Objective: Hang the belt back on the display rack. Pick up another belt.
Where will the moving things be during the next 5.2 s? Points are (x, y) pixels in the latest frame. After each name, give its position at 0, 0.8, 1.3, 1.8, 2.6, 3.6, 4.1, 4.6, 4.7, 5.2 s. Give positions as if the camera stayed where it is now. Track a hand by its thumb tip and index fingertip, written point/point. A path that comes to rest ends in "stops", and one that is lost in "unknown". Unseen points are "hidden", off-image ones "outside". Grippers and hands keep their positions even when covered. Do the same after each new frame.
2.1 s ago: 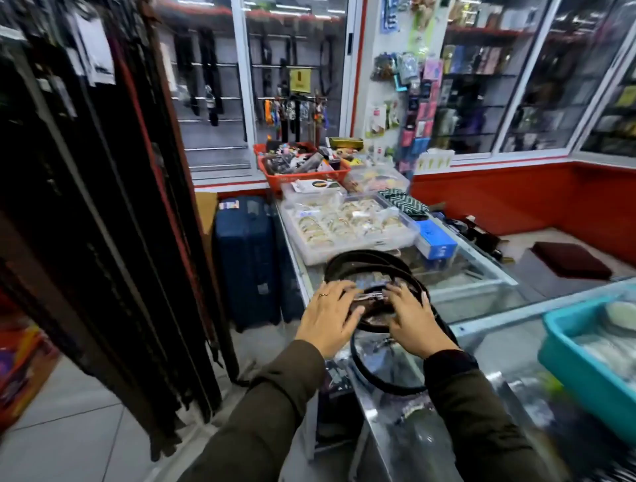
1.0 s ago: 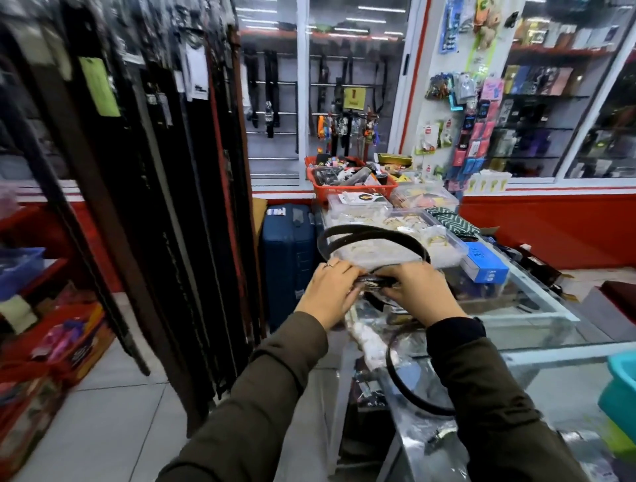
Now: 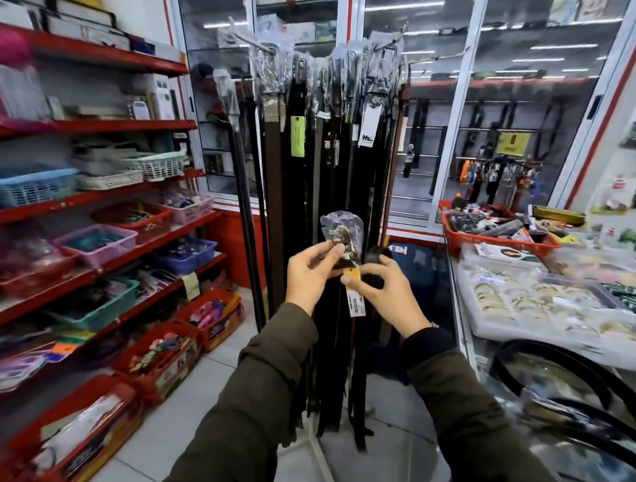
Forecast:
dark belt with plastic-wrapped buckle and yellow barcode tag: (346, 313) (306, 274) (255, 210) (252, 204) (272, 231) stops
dark brown belt with silver buckle and yellow tag: (586, 452) (586, 452) (586, 452) (586, 452) (586, 452) (586, 452) outside (574, 453) (541, 426) (426, 386)
left hand: (340, 250)/(336, 246) (295, 165)/(297, 162) (233, 85)/(235, 80) (227, 67)/(230, 69) (270, 137)/(254, 113) (503, 382)/(507, 345) outside (521, 470)/(528, 462) (499, 432)/(505, 423) (391, 297)/(373, 283)
right hand: (344, 278)/(348, 274) (306, 191)/(308, 183) (251, 97)/(250, 92) (244, 77)/(246, 75) (313, 153)/(300, 127) (560, 412)/(559, 376) outside outside (525, 470)/(524, 454) (400, 321)/(408, 314)

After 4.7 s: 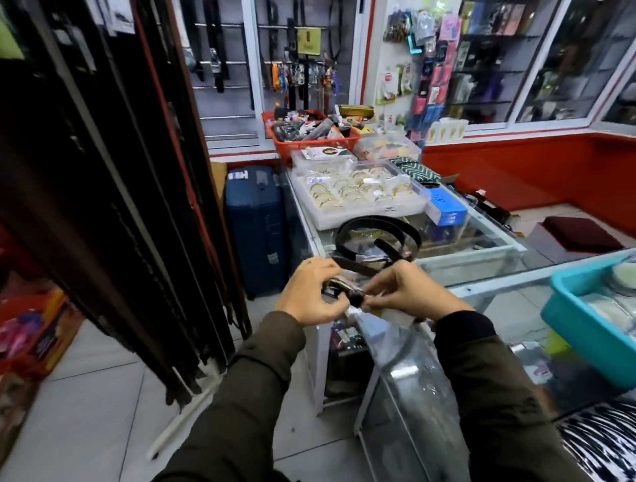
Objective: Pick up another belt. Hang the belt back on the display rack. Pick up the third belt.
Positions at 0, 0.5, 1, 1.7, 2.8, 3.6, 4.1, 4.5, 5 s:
dark brown belt with silver buckle and yellow tag: (360, 276) (279, 282) (176, 295) (3, 207) outside outside stops
wide black belt with plastic-wrapped buckle and orange tag: (378, 237) (378, 237) (378, 237) (378, 237) (378, 237) (378, 237) (378, 237) (379, 236) (356, 241)
left hand: (344, 294)/(347, 285) (225, 221)/(204, 213) (137, 210)/(135, 204) outside outside (206, 167)/(181, 131) (330, 242)/(326, 212) (369, 270)/(365, 249) (331, 258)/(330, 251)
right hand: (365, 310)/(363, 300) (241, 241)/(247, 231) (147, 221)/(156, 206) outside outside (228, 170)/(227, 139) (366, 243)/(362, 217) (391, 265)/(385, 260) (343, 265)/(351, 268)

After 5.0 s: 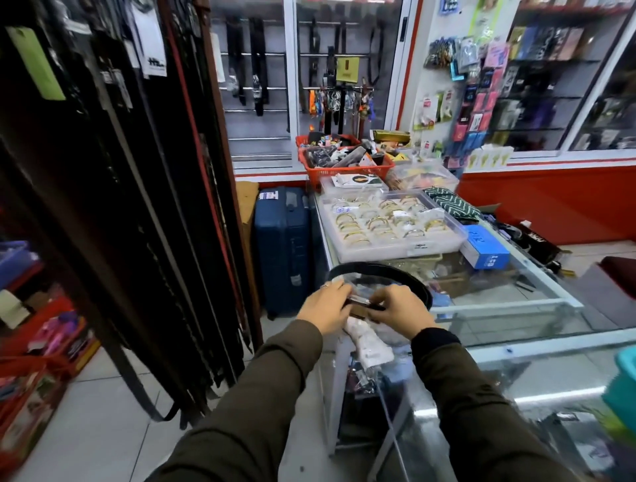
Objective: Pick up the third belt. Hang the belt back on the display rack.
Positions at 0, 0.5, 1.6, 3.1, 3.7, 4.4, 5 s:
wide black belt with plastic-wrapped buckle and orange tag: (380, 284) (310, 297) (192, 237) (199, 152) (195, 156) (170, 122) (170, 122)
left hand: (350, 302)/(351, 293) (275, 255)/(246, 239) (144, 116)/(140, 107) outside outside (139, 42)/outside outside
right hand: (363, 311)/(372, 314) (290, 274)/(293, 269) (172, 119)/(180, 110) outside outside (168, 73)/(165, 4) outside

